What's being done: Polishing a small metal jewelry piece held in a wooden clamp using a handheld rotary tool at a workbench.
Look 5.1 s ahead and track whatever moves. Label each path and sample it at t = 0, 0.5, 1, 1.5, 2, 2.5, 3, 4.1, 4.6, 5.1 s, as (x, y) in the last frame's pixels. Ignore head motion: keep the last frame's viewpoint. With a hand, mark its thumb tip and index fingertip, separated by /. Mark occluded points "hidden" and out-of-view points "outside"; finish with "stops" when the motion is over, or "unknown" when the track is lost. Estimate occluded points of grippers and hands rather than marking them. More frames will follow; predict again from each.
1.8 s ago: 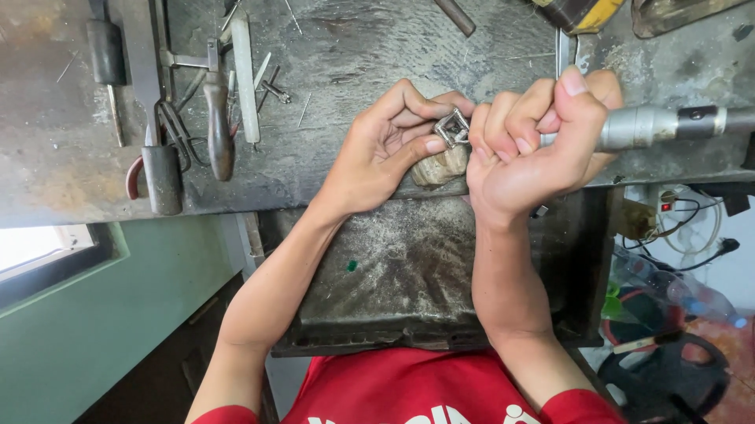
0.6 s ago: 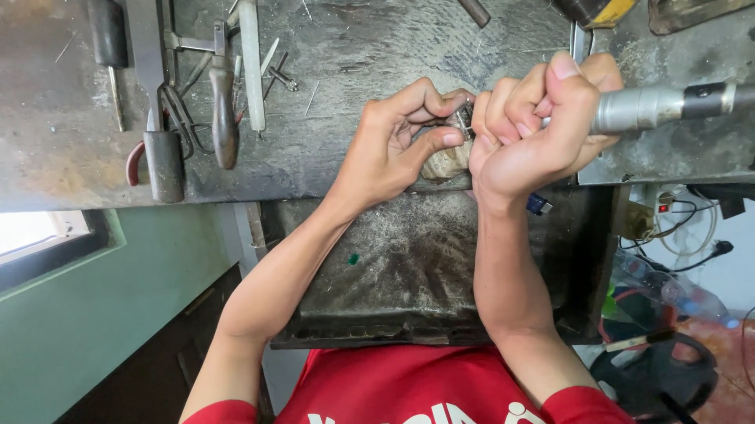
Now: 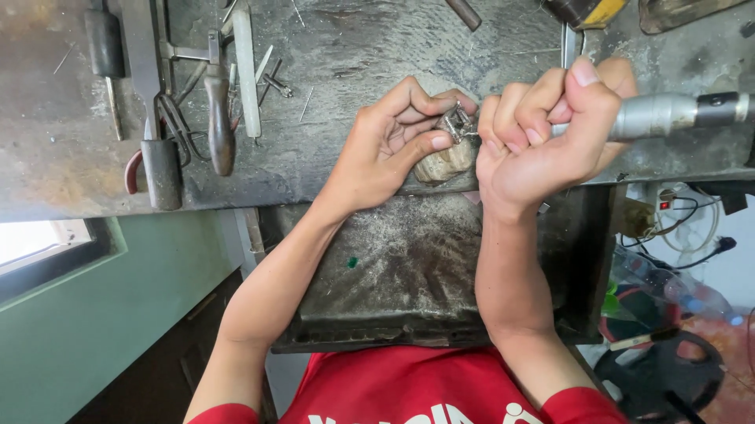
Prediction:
silver handheld rotary tool: (637, 118) (641, 123) (636, 122) (619, 117) (620, 117) (618, 117) (611, 107) (612, 104) (660, 128) (628, 133)
right hand: (576, 75)/(571, 118) (584, 78)/(577, 122) (575, 79)/(569, 122) (556, 74)/(556, 115) (558, 74)/(558, 119) (560, 74)/(557, 115) (544, 70)/(550, 110) (539, 69)/(546, 109) (657, 74)/(603, 102) (595, 74)/(572, 120)

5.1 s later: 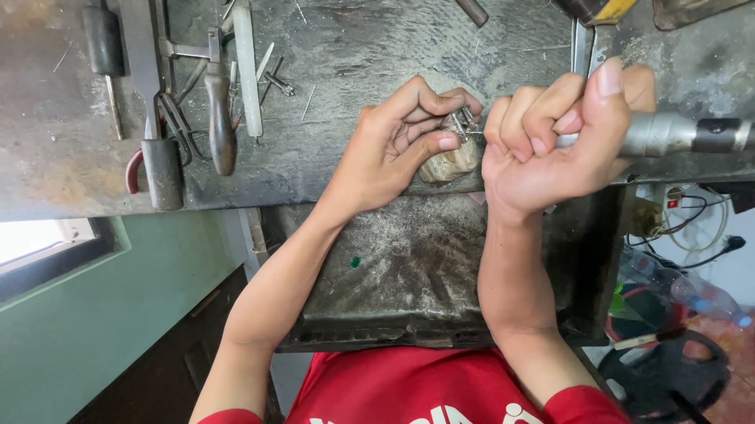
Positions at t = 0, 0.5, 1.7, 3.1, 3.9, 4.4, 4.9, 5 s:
silver handheld rotary tool: (644, 134) (638, 128) (642, 116) (691, 144) (677, 149) (650, 139) (635, 134) (633, 134)
left hand: (460, 140)/(439, 127) (461, 140)/(440, 127) (462, 141)/(447, 125) (452, 137)/(454, 118) (452, 139)/(457, 116) (455, 141)/(438, 125) (460, 143)/(456, 112) (458, 143)/(448, 120)
right hand: (611, 73)/(585, 120) (594, 72)/(578, 119) (576, 75)/(569, 117) (713, 113)/(623, 130) (674, 107)/(601, 135) (624, 78)/(584, 127) (600, 73)/(572, 125) (602, 72)/(573, 123)

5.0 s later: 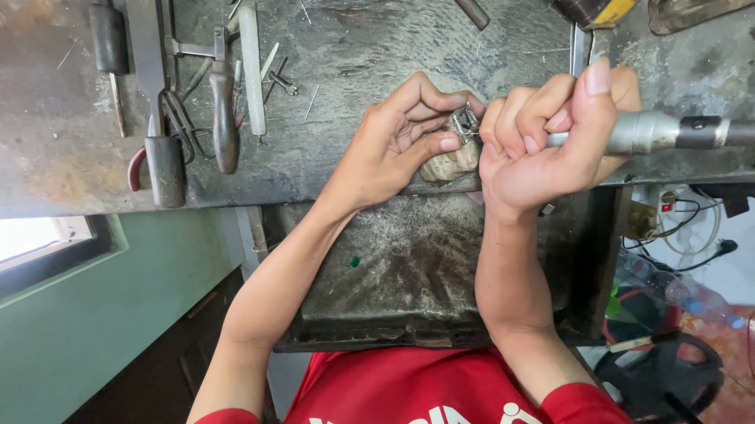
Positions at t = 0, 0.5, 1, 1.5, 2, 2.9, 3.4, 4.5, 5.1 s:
left hand: (460, 142)/(450, 119) (466, 142)/(440, 127) (465, 141)/(440, 128) (463, 142)/(436, 127) (460, 143)/(443, 125) (461, 143)/(445, 123) (462, 144)/(443, 127) (463, 142)/(448, 125) (462, 140)/(449, 122)
right hand: (601, 72)/(572, 123) (567, 73)/(565, 118) (547, 82)/(559, 118) (556, 84)/(561, 123) (567, 87)/(567, 125) (562, 87)/(566, 125) stops

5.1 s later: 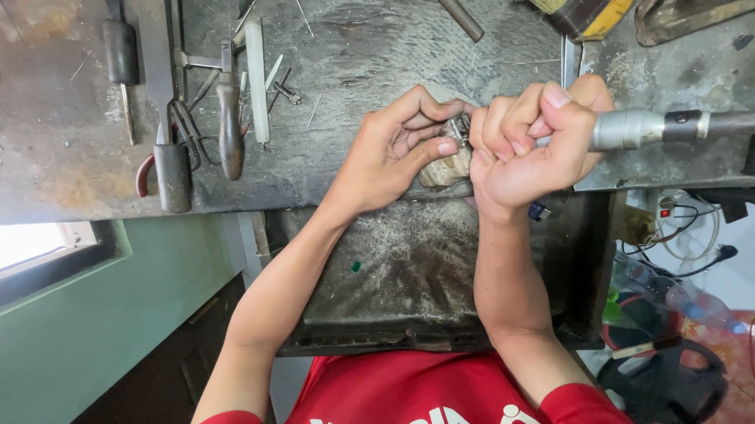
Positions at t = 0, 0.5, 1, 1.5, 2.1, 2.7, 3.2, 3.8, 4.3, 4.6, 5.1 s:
silver handheld rotary tool: (616, 131) (616, 129) (614, 126) (611, 120) (609, 119) (608, 116) (607, 114) (618, 119) (648, 145) (619, 136) (620, 133)
left hand: (457, 146)/(444, 129) (456, 147)/(443, 130) (457, 148)/(443, 132) (459, 147)/(438, 135) (459, 146)/(436, 134) (460, 146)/(438, 134) (461, 147)/(437, 135) (457, 147)/(447, 126) (453, 141)/(457, 112) (459, 147)/(460, 112) (458, 148)/(443, 131)
right hand: (546, 97)/(553, 131) (547, 94)/(551, 131) (542, 92)/(549, 130) (538, 90)/(549, 125) (536, 88)/(549, 124) (534, 87)/(545, 119) (531, 88)/(542, 121) (547, 86)/(551, 122) (644, 98)/(579, 133) (569, 84)/(561, 129) (557, 91)/(561, 128)

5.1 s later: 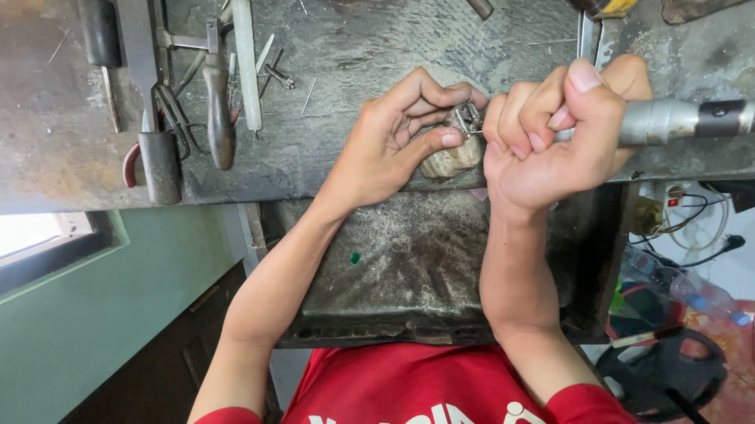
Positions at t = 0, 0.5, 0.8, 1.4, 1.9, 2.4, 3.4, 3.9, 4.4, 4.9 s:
silver handheld rotary tool: (645, 122) (646, 122) (647, 122) (647, 120) (646, 119) (647, 119) (645, 120) (647, 120) (646, 124) (632, 108)
right hand: (575, 75)/(578, 117) (577, 75)/(580, 117) (575, 75)/(578, 117) (576, 77)/(581, 115) (574, 77)/(580, 115) (575, 78)/(580, 115) (574, 77)/(580, 115) (577, 78)/(579, 115) (578, 79)/(578, 117) (556, 69)/(565, 105)

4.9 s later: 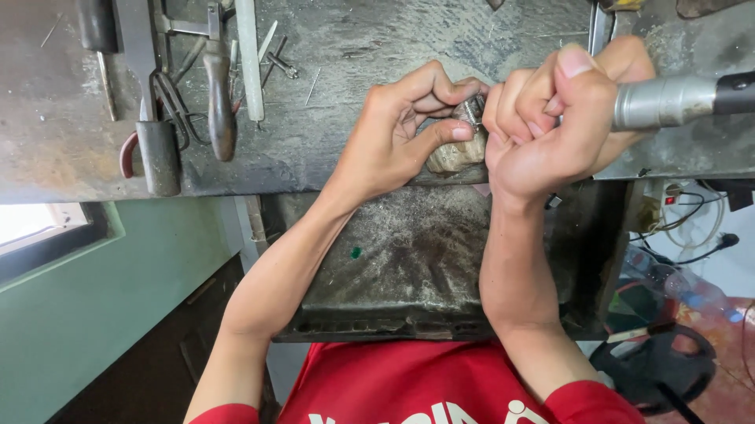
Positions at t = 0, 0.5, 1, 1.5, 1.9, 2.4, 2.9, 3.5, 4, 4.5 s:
silver handheld rotary tool: (649, 104) (646, 103) (660, 106) (694, 125) (663, 124) (655, 119) (649, 118) (649, 112) (686, 121) (660, 117)
left hand: (475, 132)/(450, 115) (477, 130)/(448, 115) (470, 134)/(450, 113) (466, 129)/(459, 99) (473, 138)/(471, 90) (473, 136)/(448, 119) (474, 133)/(449, 122) (471, 134)/(446, 120) (469, 136)/(448, 114) (468, 138)/(461, 104)
right hand: (572, 63)/(580, 100) (562, 70)/(577, 97) (585, 64)/(584, 107) (687, 70)/(619, 111) (612, 65)/(590, 112) (583, 70)/(577, 111) (564, 79)/(570, 118) (566, 76)/(570, 113) (608, 82)/(603, 116) (574, 83)/(583, 117)

